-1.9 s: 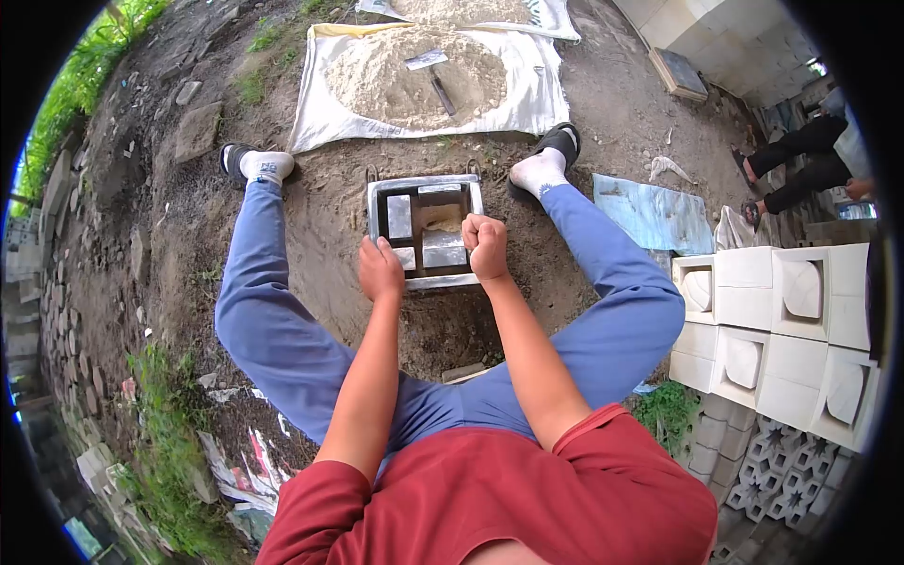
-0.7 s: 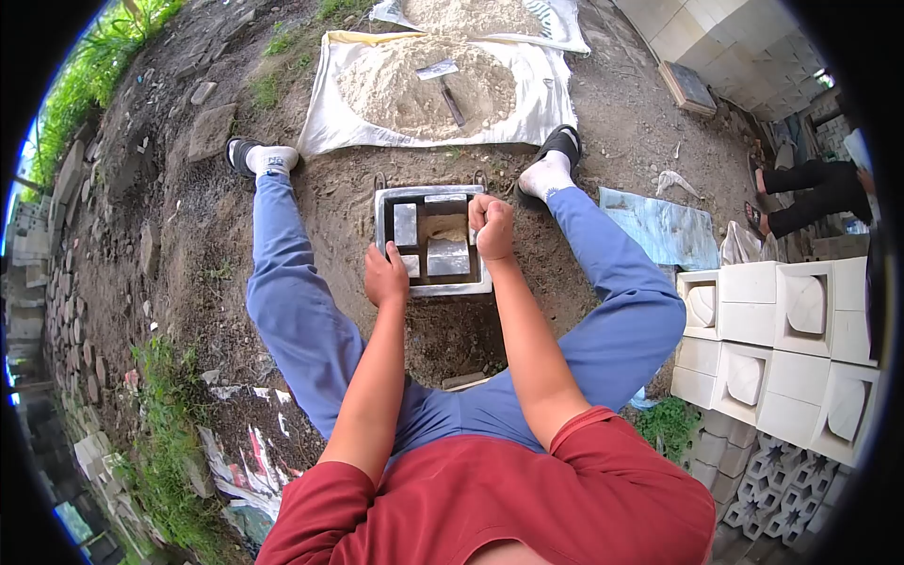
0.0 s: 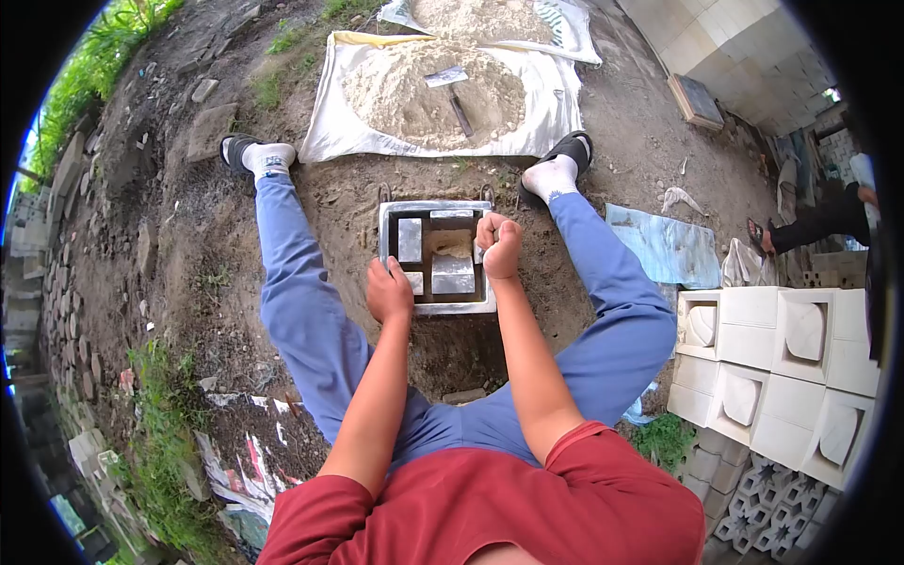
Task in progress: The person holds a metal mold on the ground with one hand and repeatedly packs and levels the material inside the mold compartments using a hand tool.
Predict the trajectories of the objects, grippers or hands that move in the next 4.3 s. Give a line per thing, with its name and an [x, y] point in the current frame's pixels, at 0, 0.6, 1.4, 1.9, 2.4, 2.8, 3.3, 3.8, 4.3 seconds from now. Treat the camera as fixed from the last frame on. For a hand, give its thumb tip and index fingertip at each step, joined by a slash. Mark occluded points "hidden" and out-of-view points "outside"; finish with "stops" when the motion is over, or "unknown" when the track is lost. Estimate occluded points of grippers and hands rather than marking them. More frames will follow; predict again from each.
right hand: [507, 216]/[493, 240] [488, 220]/[481, 243] [506, 195]/[494, 224] [487, 207]/[478, 239] [485, 221]/[484, 247] [523, 184]/[509, 221] [499, 192]/[490, 224] [488, 202]/[481, 224] [480, 216]/[478, 229]

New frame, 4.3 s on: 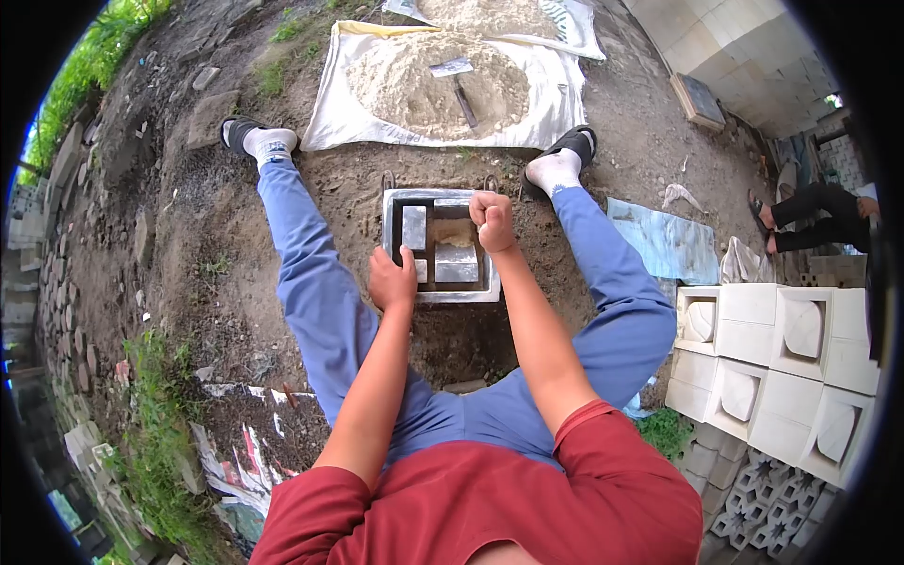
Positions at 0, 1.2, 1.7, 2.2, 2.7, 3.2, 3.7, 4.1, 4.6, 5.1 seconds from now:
metal tamping tool: hidden [481, 234] [500, 237] [500, 251] [498, 254] [495, 257] [498, 259] [515, 264] [510, 268] [505, 271]
right hand: [489, 202]/[485, 216] [511, 205]/[500, 229] [541, 211]/[519, 236] [543, 225]/[516, 249] [508, 226]/[495, 249] [528, 231]/[507, 253] [523, 239]/[502, 257] [565, 229]/[529, 254] [521, 245]/[503, 265] [520, 246]/[502, 267]

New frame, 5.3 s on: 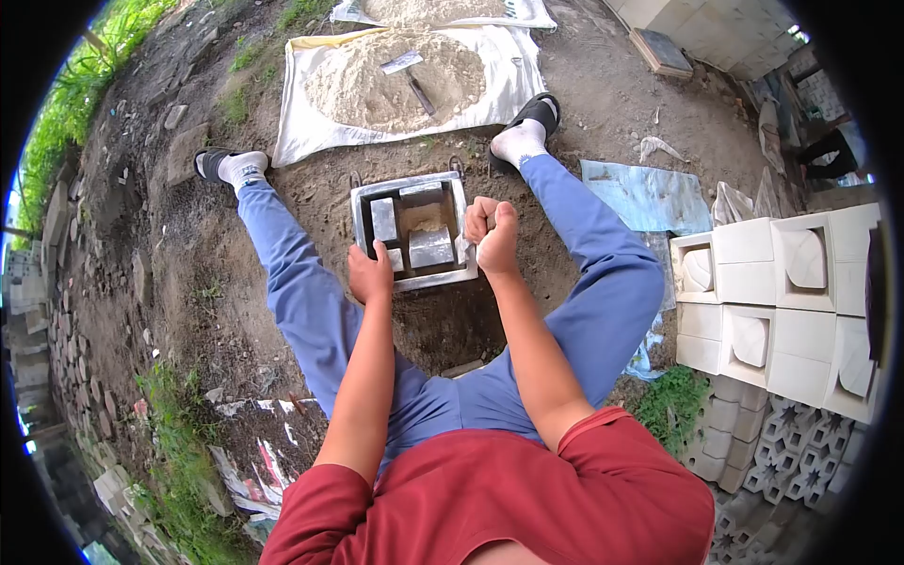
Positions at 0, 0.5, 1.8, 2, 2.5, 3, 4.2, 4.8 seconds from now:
metal tamping tool: [463, 243] hidden [445, 212] [443, 189] [446, 194] [439, 194] [460, 191] [462, 188]
right hand: [503, 198]/[485, 232] [464, 219]/[459, 243] [421, 195]/[438, 222] [417, 165]/[433, 201] [421, 173]/[438, 201] [415, 180]/[432, 202] [444, 170]/[450, 196] [441, 170]/[444, 188]

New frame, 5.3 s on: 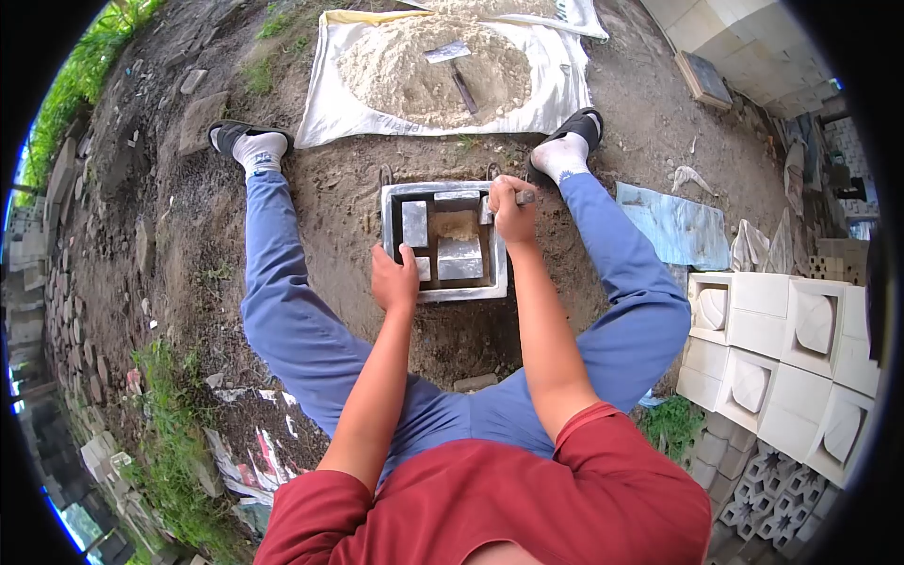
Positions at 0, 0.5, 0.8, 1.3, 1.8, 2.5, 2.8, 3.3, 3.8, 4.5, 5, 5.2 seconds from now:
metal tamping tool: [510, 202] [522, 186] [497, 192] [507, 207] [518, 217] [509, 233] [524, 231] [518, 241] [519, 251] [514, 257] [499, 248] [522, 240]
left hand: [403, 246]/[382, 247] [405, 243]/[383, 246] [405, 245]/[385, 250] [403, 240]/[385, 248] [418, 246]/[385, 225] unknown
right hand: [499, 177]/[500, 205] [503, 160]/[512, 190] [475, 178]/[484, 197] [492, 180]/[496, 204] [497, 195]/[503, 224] [489, 215]/[493, 235] [513, 203]/[520, 233] [500, 218]/[504, 244] [501, 234]/[500, 259] [491, 238]/[498, 262] [479, 234]/[487, 255] [507, 214]/[511, 244]

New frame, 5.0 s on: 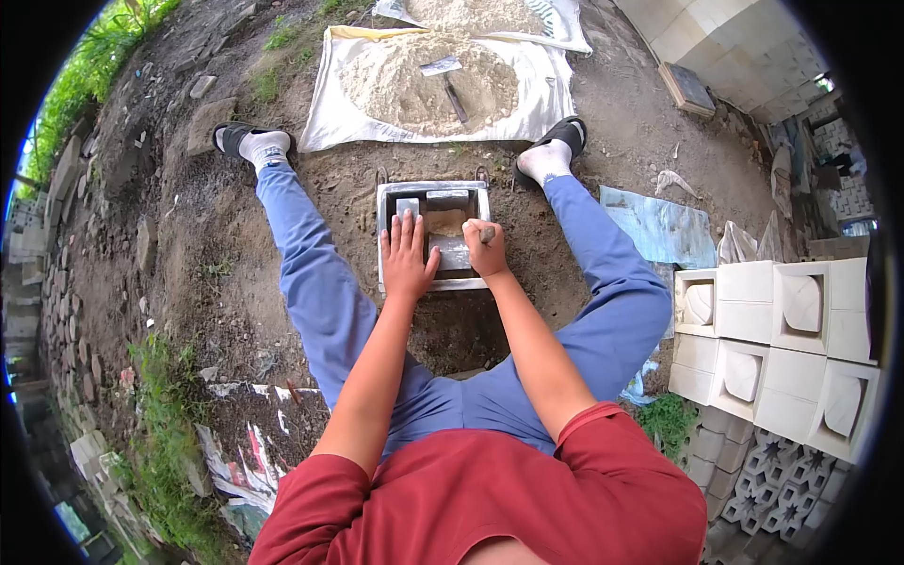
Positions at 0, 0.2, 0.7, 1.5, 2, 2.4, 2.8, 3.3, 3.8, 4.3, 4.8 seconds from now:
metal tamping tool: [484, 236] [504, 225] [497, 236] [507, 214] [465, 231] [460, 194] [451, 221] [455, 198] [453, 185] [463, 195] [473, 183]
left hand: [436, 251]/[418, 218] [436, 247]/[418, 215] [437, 244]/[419, 210] [423, 246]/[409, 215] [412, 244]/[394, 218] stops
right hand: [466, 223]/[473, 244] [491, 202]/[495, 229] [485, 215]/[488, 238] [502, 184]/[503, 216] [455, 203]/[466, 238] [457, 162]/[461, 194] [441, 193]/[449, 224] [449, 164]/[451, 199] [451, 149]/[452, 185] [456, 160]/[461, 191] [471, 147]/[471, 183]

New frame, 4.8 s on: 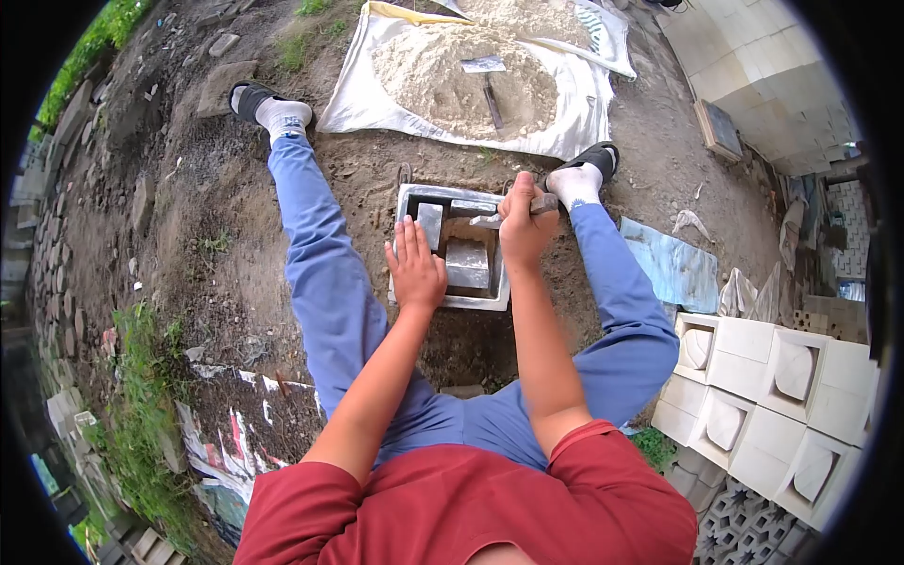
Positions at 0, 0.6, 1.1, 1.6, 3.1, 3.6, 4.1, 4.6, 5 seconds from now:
metal tamping tool: [517, 212] [526, 225] [543, 237] [572, 271] [594, 240] [548, 160] [503, 163] [495, 182] [490, 185]
left hand: [434, 256]/[415, 223] [438, 255]/[416, 222] [439, 258]/[426, 222] [461, 240]/[469, 205] [467, 249]/[475, 209] [468, 250]/[466, 208] stops
right hand: [523, 173]/[514, 211] [536, 189]/[525, 227] [567, 211]/[550, 242] [598, 248]/[578, 278] [624, 225]/[595, 247] [566, 154]/[549, 168] [503, 154]/[500, 178] [493, 162]/[495, 187] [487, 166]/[489, 192]

